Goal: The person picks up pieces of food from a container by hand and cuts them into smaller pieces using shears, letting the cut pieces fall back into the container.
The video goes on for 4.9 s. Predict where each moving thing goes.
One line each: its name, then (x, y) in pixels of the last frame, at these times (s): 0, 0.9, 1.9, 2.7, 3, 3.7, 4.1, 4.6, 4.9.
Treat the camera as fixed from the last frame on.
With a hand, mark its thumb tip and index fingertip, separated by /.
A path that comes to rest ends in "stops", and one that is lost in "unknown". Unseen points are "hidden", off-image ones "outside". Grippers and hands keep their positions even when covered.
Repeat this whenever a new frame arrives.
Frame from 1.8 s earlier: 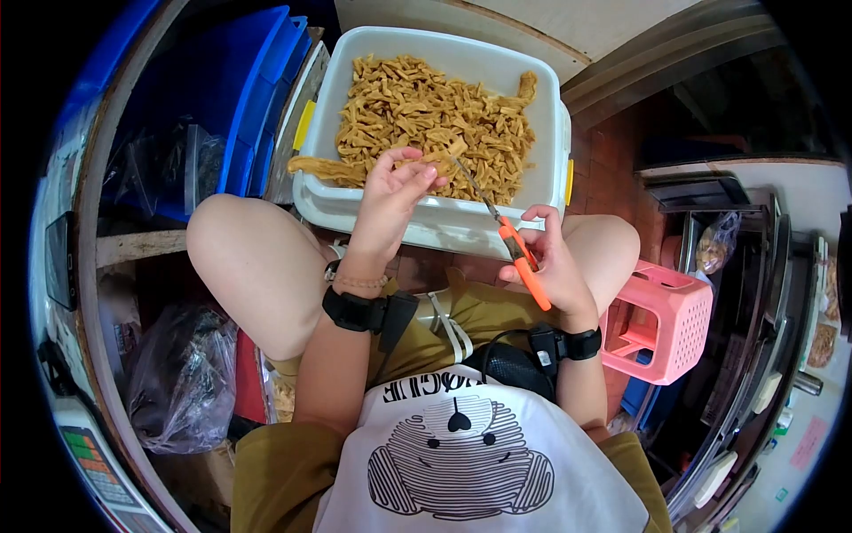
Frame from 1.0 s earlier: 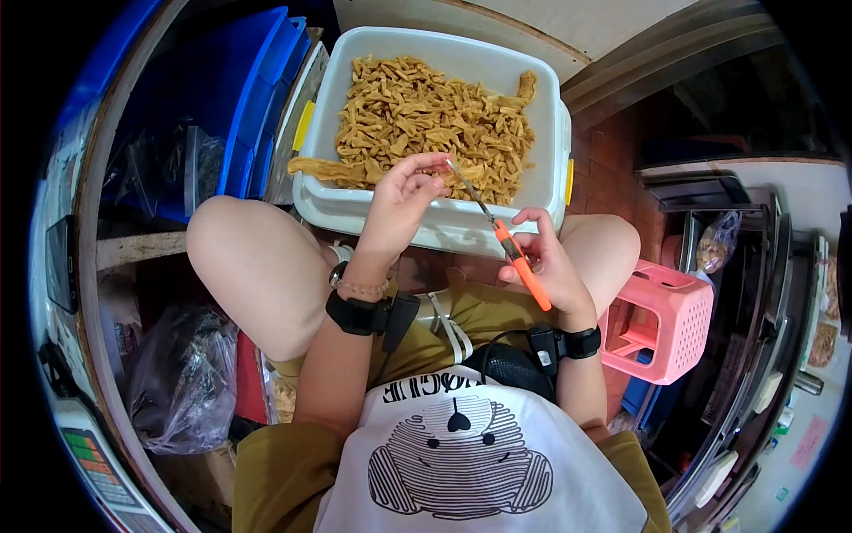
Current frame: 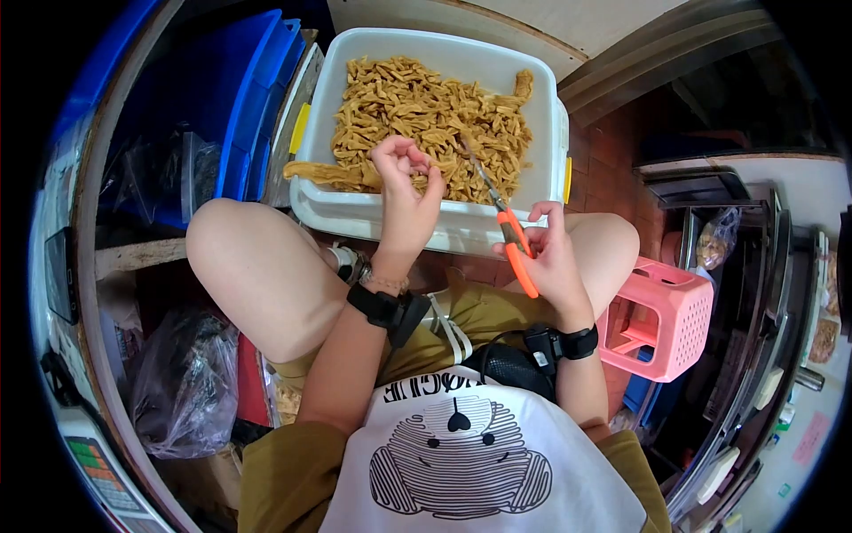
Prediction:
orange-handled shears: (506, 219) (524, 213) (515, 221) (521, 217) (521, 218) (520, 213) (496, 222) (491, 226) (489, 224)
long tan dried food strip: (330, 173) (330, 173) (315, 135) (379, 187) (401, 192) (404, 182) (412, 181) (430, 196) (431, 170)
left hand: (437, 168)/(410, 136) (361, 163)/(350, 129) (313, 130)/(314, 117) (371, 149)/(392, 148) (420, 171)/(421, 163) (433, 172)/(425, 168) (428, 167)/(432, 169) (456, 183)/(460, 178) (445, 170)/(450, 171)
right hand: (495, 247)/(529, 219) (513, 232)/(546, 217) (507, 241)/(539, 223) (509, 243)/(543, 222) (501, 259)/(544, 219) (508, 247)/(547, 214) (485, 265)/(529, 214) (467, 260)/(512, 210) (474, 255)/(515, 216)

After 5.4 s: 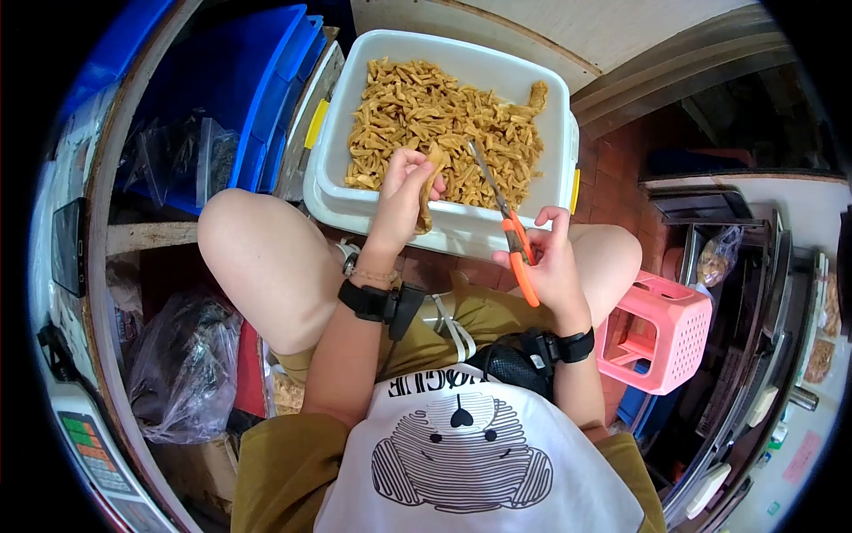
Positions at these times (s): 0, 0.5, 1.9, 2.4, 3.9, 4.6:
orange-handled shears: (510, 224) (501, 231) (508, 224) (492, 231) (506, 218) (490, 228)
long tan dried food strip: (427, 189) (451, 200) (440, 189) (442, 196) (451, 182) (443, 186)
left hand: (429, 157)/(431, 157) (456, 169)/(456, 170) (461, 178)/(464, 174) (442, 162)/(443, 156) (450, 171)/(431, 169) (444, 164)/(427, 166)
right hand: (495, 250)/(538, 221) (482, 259)/(523, 220) (488, 244)/(529, 220) (478, 261)/(518, 224) (485, 242)/(533, 220) (472, 262)/(513, 223)

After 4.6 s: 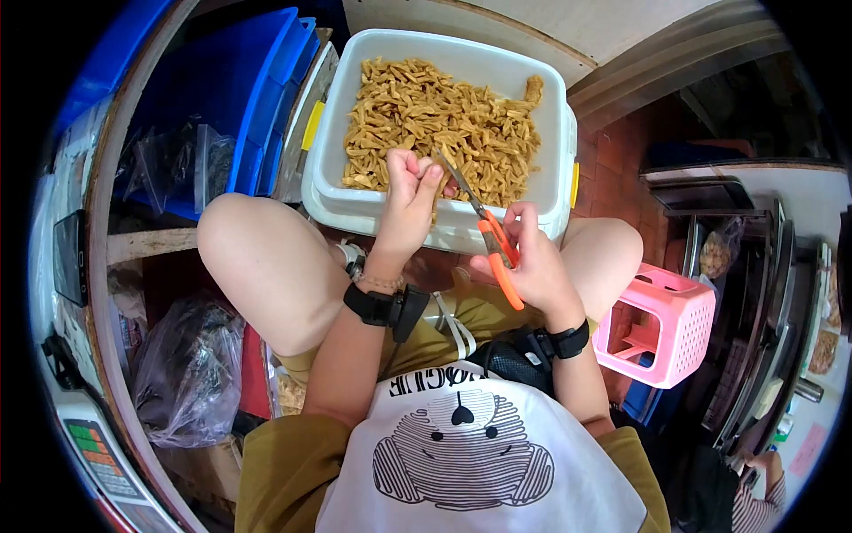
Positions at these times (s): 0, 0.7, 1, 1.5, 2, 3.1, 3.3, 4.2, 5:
long tan dried food strip: (438, 184) (441, 173) (461, 177) (439, 173) (440, 168) (447, 171) (434, 165) (431, 162) (455, 178)
left hand: (439, 162)/(421, 165) (441, 153)/(447, 177) (466, 177)/(462, 199) (437, 156)/(441, 180) (439, 163)/(435, 186) (450, 174)/(454, 181) (439, 167)/(438, 167) (428, 154)/(437, 163) (460, 180)/(457, 187)

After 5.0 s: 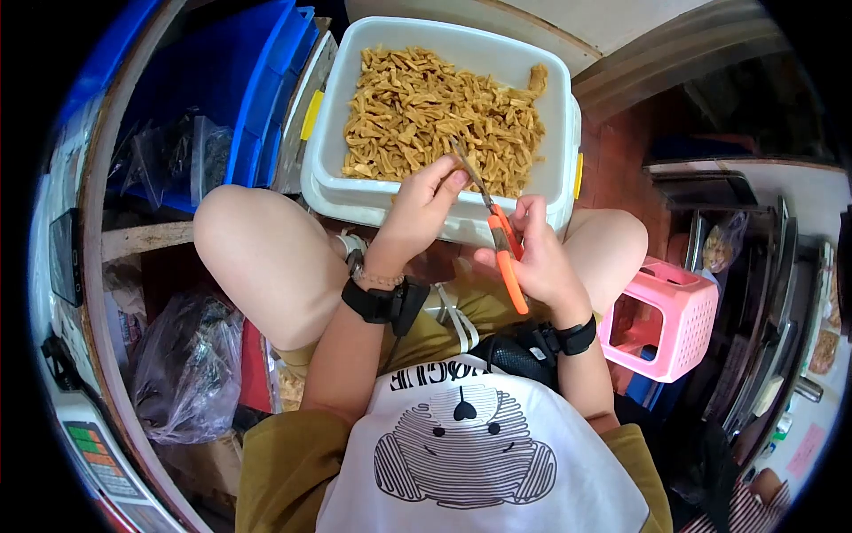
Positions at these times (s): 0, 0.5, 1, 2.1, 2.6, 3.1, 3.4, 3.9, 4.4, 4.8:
long tan dried food strip: (458, 167) (435, 160) (439, 159) (434, 155) (429, 151) (437, 159) (433, 162) (428, 173) (440, 186) (443, 177)
left hand: (463, 169)/(460, 176) (439, 153)/(433, 150) (444, 154)/(439, 154) (444, 157)/(441, 154) (433, 151)/(439, 128) (442, 164)/(443, 130) (444, 159)/(432, 131) (431, 148)/(419, 142) (467, 181)/(446, 160) (463, 176)/(436, 160)
right hand: (473, 249)/(518, 213) (482, 238)/(531, 213) (477, 255)/(524, 212) (488, 237)/(537, 214) (486, 254)/(523, 223) (487, 252)/(524, 224) (488, 243)/(528, 219) (484, 252)/(527, 218) (477, 249)/(519, 206) (474, 252)/(519, 216)

